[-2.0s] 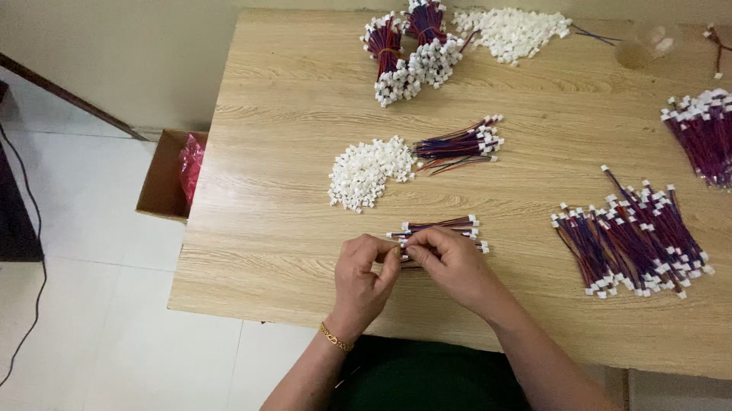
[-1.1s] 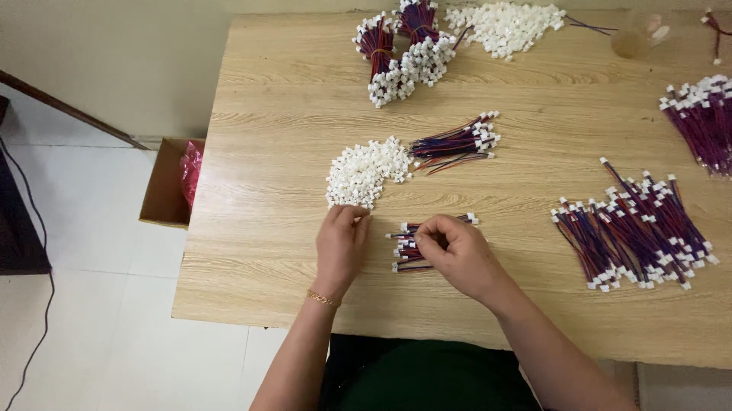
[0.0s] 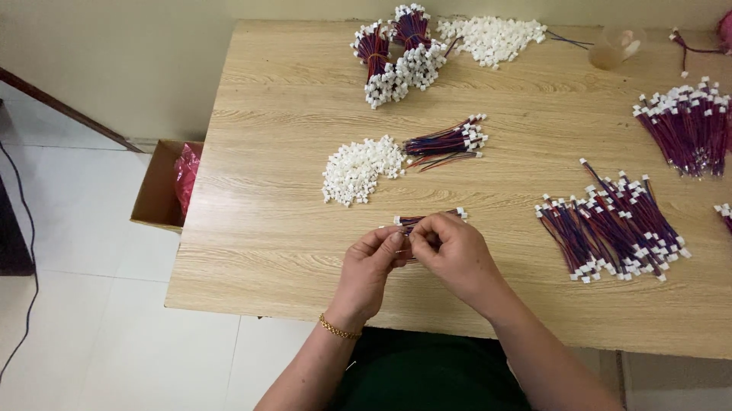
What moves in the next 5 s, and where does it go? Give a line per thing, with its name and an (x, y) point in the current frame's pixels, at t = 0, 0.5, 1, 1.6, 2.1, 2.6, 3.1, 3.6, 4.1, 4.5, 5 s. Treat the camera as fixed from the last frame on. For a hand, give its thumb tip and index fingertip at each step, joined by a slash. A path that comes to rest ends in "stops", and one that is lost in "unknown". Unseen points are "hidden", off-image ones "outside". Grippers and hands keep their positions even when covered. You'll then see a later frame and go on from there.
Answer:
red and blue wire lead with white plug: (408, 236) (406, 233) (408, 234) (405, 235) (407, 235) (407, 233) (406, 233) (405, 230) (404, 227) (424, 217) (424, 217)
small white connector housing: (399, 232) (399, 231) (398, 231) (396, 229) (400, 232) (400, 231) (400, 230) (398, 229) (400, 225) (397, 218) (397, 216)
left hand: (398, 235)/(402, 231) (395, 231)/(403, 231) (389, 228)/(397, 225) (386, 224)/(396, 220) (391, 228)/(399, 224) (394, 229)/(401, 226) (392, 226)/(400, 226) (390, 222)/(398, 222) (394, 226)/(400, 224) (391, 223)/(393, 221) (387, 225)/(391, 220)
right hand: (412, 237)/(416, 239) (413, 235)/(411, 237) (411, 236)/(415, 235) (412, 234)/(415, 236) (412, 235)/(417, 237) (411, 237)/(416, 238) (410, 237)/(405, 231) (408, 237)/(414, 238) (407, 231)/(413, 235) (433, 208)/(430, 198) (476, 156)/(474, 155)

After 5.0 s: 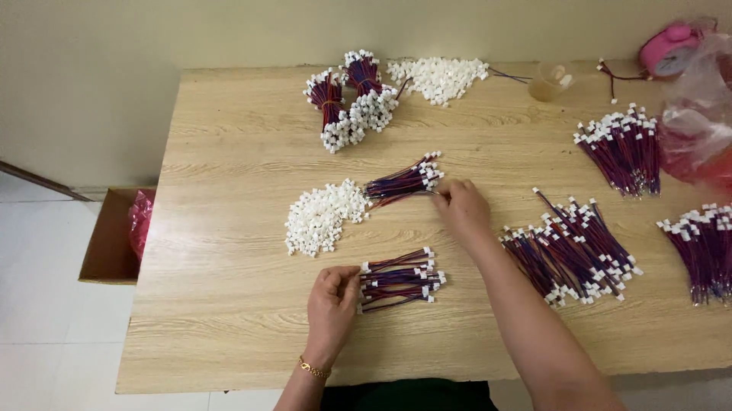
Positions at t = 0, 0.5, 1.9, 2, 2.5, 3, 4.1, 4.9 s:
red and blue wire lead with white plug: (409, 195) (415, 235) (379, 293) (381, 294) (385, 284) (373, 293) (377, 277) (374, 286)
left hand: (356, 277)/(359, 271) (379, 279)/(369, 257) (378, 294)/(378, 294) (378, 295)/(379, 296) (371, 283)/(375, 279) (364, 293)/(366, 297) (333, 251)/(329, 251) (354, 271)/(366, 265)
right hand: (437, 196)/(435, 194) (439, 241)/(440, 220) (388, 290)/(385, 283) (389, 292)/(388, 291) (394, 287)/(389, 288) (383, 290)/(376, 287) (382, 283)/(383, 285) (381, 290)/(384, 289)

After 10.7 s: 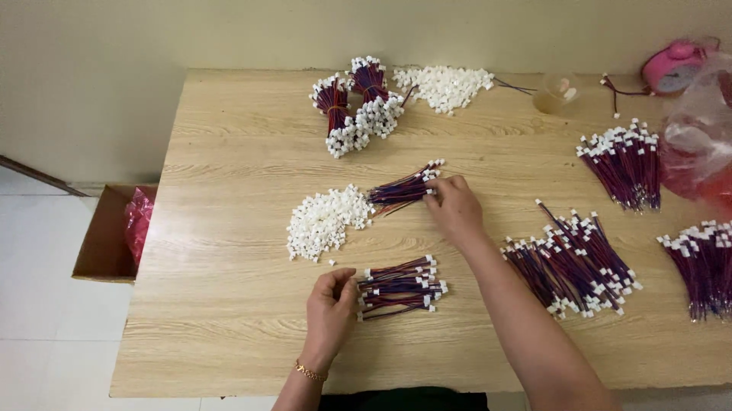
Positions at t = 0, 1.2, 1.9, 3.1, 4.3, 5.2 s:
red and blue wire lead with white plug: (406, 200) (402, 281) (378, 288) (374, 289) (373, 285) (373, 298)
small white connector housing: (332, 263) (332, 263) (332, 263) (332, 263) hidden (367, 293)
left hand: (352, 281)/(354, 273) (363, 296)/(368, 297) (374, 294)/(374, 300) (364, 291)/(366, 289) (333, 268)/(332, 267) (366, 297)/(370, 290)
right hand: (426, 196)/(428, 184) (440, 272)/(433, 261) (387, 293)/(383, 284) (384, 292)/(384, 293) (377, 290)/(379, 290) (375, 305)/(380, 302)

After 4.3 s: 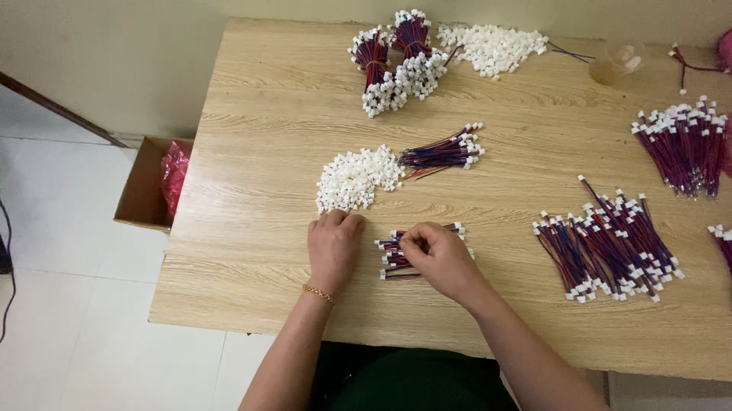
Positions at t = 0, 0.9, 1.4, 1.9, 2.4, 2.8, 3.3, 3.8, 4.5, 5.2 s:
red and blue wire lead with white plug: (400, 240) (400, 251) (399, 249) (399, 251) (400, 251) (399, 251) (399, 252) stops
left hand: (360, 223)/(359, 223) (393, 250)/(397, 245) (389, 247)/(394, 246) (387, 247)/(396, 242) (388, 249)/(395, 242) (381, 245)/(387, 236) (383, 247)/(390, 238) (385, 249)/(392, 240) (385, 249)/(393, 241) (393, 252)/(400, 245)
right hand: (404, 245)/(405, 245) (402, 257)/(407, 255) (402, 257)/(404, 256) (403, 253)/(405, 252) (403, 254)/(408, 254) (404, 259)/(407, 259) (402, 260)/(406, 262) (405, 261)/(409, 262) stops

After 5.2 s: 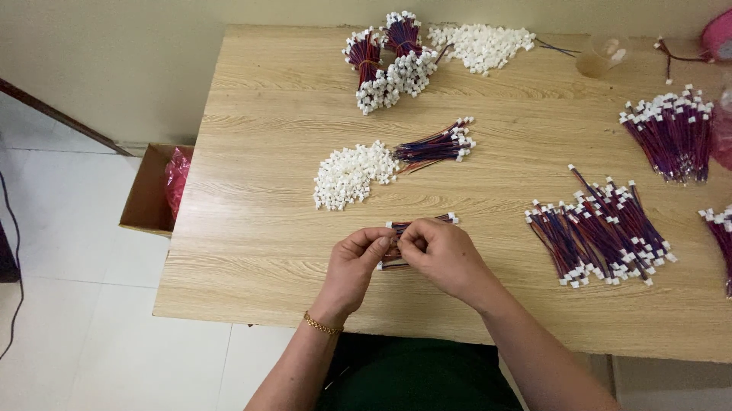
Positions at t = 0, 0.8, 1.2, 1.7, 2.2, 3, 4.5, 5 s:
red and blue wire lead with white plug: (397, 240) (392, 237) (394, 233) (395, 232) (396, 224) (420, 216) hidden hidden
red and blue wire lead with white plug: hidden hidden hidden hidden hidden (432, 157) (395, 223) (398, 228)
small white connector housing: (387, 236) (386, 234) (387, 233) (388, 233) (391, 225) (388, 221) hidden hidden
left hand: (387, 238)/(394, 232) (381, 232)/(387, 224) (380, 232)/(386, 225) (382, 233)/(389, 226) (386, 229)/(391, 222) (377, 227)/(382, 220) (386, 231)/(390, 234) (393, 234)/(397, 236)
right hand: (401, 244)/(406, 247) (391, 242)/(389, 239) (397, 241)/(402, 242) (400, 238)/(403, 239) (395, 233)/(399, 230) (454, 153)/(463, 154) (402, 223)/(405, 215) (404, 234)/(405, 234)

